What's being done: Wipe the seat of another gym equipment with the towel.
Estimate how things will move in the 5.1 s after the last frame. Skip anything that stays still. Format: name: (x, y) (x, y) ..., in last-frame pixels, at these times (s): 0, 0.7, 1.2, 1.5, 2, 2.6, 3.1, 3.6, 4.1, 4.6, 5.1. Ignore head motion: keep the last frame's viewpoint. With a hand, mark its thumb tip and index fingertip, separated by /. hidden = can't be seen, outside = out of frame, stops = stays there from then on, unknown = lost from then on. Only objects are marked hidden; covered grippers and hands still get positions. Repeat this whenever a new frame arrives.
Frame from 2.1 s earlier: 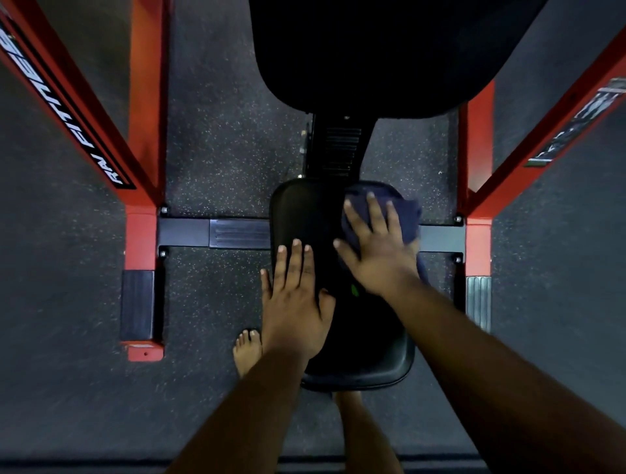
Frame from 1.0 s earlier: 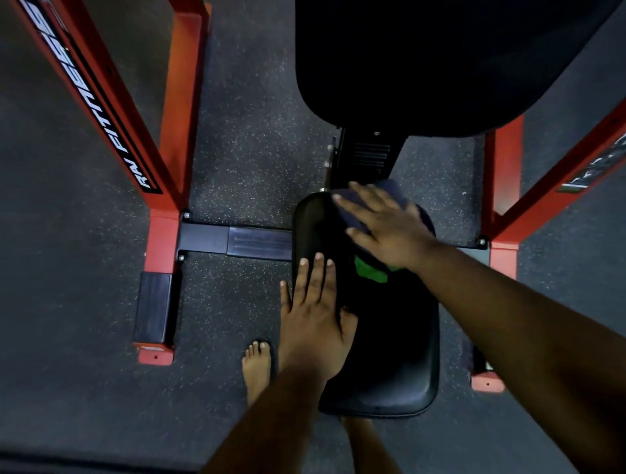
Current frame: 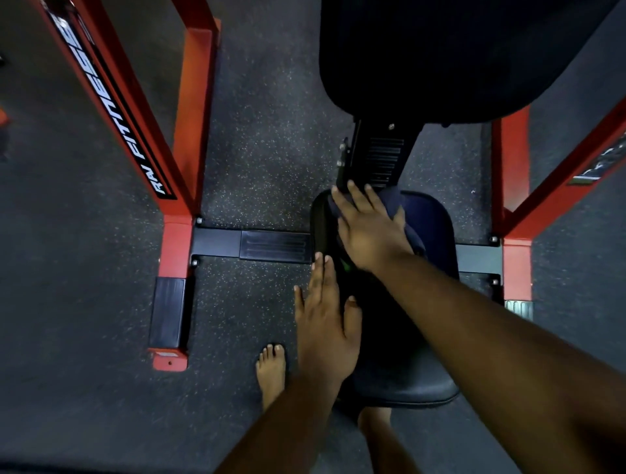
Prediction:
dark blue and green towel: (379, 220) (354, 316) (437, 332) (442, 306) (444, 288) (427, 234) (422, 240) (422, 236) (373, 209) (436, 225) (434, 234)
left hand: (347, 298)/(326, 257) (284, 312)/(271, 279) (356, 315)/(333, 272) (363, 313)/(342, 267) (369, 313)/(356, 269) (370, 315)/(358, 269) (370, 315)/(356, 269) (371, 316)/(357, 269) (371, 314)/(358, 271) (371, 317)/(357, 268) (363, 320)/(347, 276)
right hand: (342, 218)/(336, 186) (304, 341)/(298, 295) (387, 327)/(407, 282) (407, 285)/(413, 249) (406, 275)/(417, 238) (391, 233)/(392, 197) (380, 243)/(382, 205) (387, 237)/(386, 198) (340, 213)/(338, 175) (408, 220)/(414, 189) (405, 242)/(410, 203)

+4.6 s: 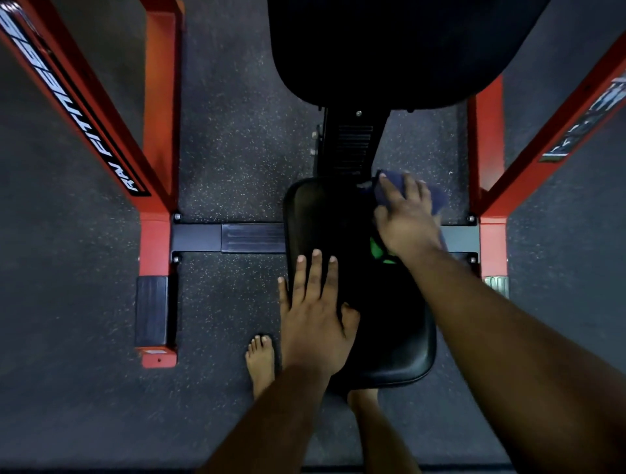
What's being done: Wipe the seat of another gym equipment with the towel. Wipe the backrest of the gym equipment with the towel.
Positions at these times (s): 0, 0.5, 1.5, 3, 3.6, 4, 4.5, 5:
dark blue and green towel: (407, 210) (405, 220) (423, 300) hidden hidden hidden hidden hidden
left hand: (344, 304)/(330, 257) (337, 309)/(321, 266) (331, 335)/(315, 283) unknown
right hand: (379, 207)/(384, 176) (377, 229)/(381, 190) (383, 309)/(401, 267) unknown

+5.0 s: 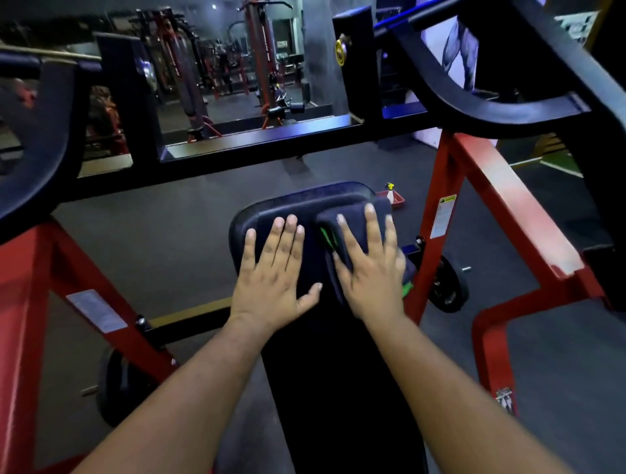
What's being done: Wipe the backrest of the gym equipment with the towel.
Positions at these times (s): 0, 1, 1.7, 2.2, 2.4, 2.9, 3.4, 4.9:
dark blue and green towel: (364, 249) (357, 217) (363, 221) (309, 218) (286, 237) (283, 296) (344, 260) (367, 238)
left hand: (314, 282)/(294, 226) (315, 279)/(293, 225) (313, 282)/(283, 239) (301, 374)/(271, 339) (297, 386)/(268, 349) (300, 424)/(273, 378) (311, 366)/(277, 319) (323, 364)/(294, 275)
right hand: (335, 256)/(346, 218) (341, 222)/(344, 182) (334, 239)/(330, 196) (293, 247)/(265, 218) (261, 274)/(241, 239) (270, 333)/(242, 317) (339, 299)/(318, 270) (351, 260)/(346, 226)

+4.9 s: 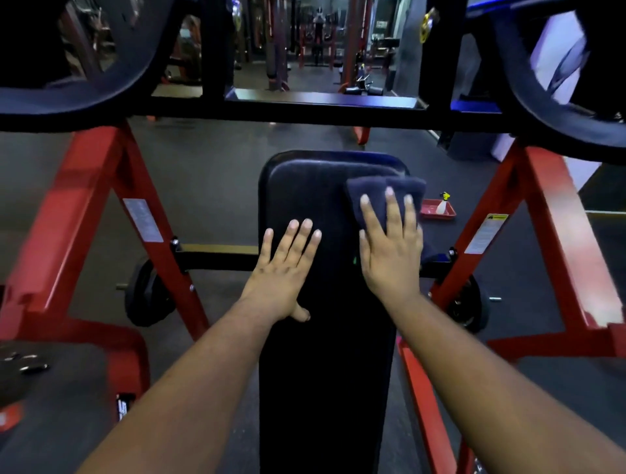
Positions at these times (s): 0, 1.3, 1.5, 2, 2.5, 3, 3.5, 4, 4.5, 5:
dark blue and green towel: (387, 215) (292, 265) (296, 234) (305, 302) (355, 300) (390, 275) (372, 443) (345, 370) (292, 362) (283, 462)
left hand: (310, 318)/(308, 228) (286, 425)/(269, 365) (294, 432)/(272, 369) (292, 434)/(272, 381) (310, 437)/(293, 384) (326, 409)/(309, 357) (317, 466)/(302, 407) outside/(283, 424) outside/(261, 445) outside
right hand: (365, 232)/(371, 198) (289, 281)/(251, 264) (284, 257)/(256, 224) (296, 320)/(275, 298) (351, 318)/(327, 297) (381, 293)/(374, 253) (373, 463)/(356, 428) (338, 397)/(325, 371) (290, 378)/(271, 351) outside/(261, 469)

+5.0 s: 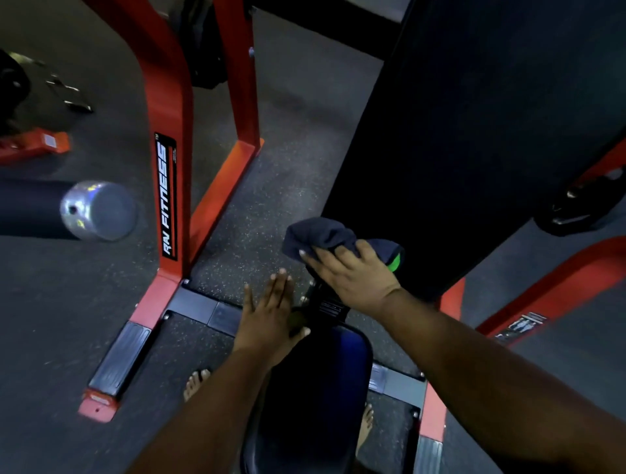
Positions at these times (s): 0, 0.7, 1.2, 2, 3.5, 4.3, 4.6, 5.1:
dark blue and green towel: (338, 249) (567, 170) (427, 304) (470, 399) outside hidden hidden outside
left hand: (311, 323)/(286, 274) (389, 278)/(394, 215) (351, 316)/(369, 259) (451, 387)/(454, 355) outside outside outside outside
right hand: (332, 272)/(312, 246) (512, 208)/(554, 158) (402, 324)/(410, 304) (506, 457)/(583, 376) unknown

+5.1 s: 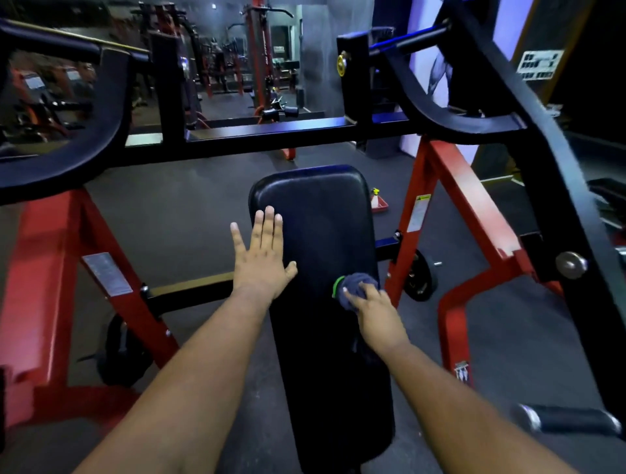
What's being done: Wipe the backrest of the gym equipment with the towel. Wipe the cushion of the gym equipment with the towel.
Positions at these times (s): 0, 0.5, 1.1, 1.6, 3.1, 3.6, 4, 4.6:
dark blue and green towel: (356, 291) (475, 458) outside outside outside outside outside outside
left hand: (296, 259)/(274, 214) (477, 436)/(458, 407) outside outside outside outside outside outside
right hand: (360, 307)/(344, 289) (489, 426)/(472, 406) outside outside outside outside outside outside

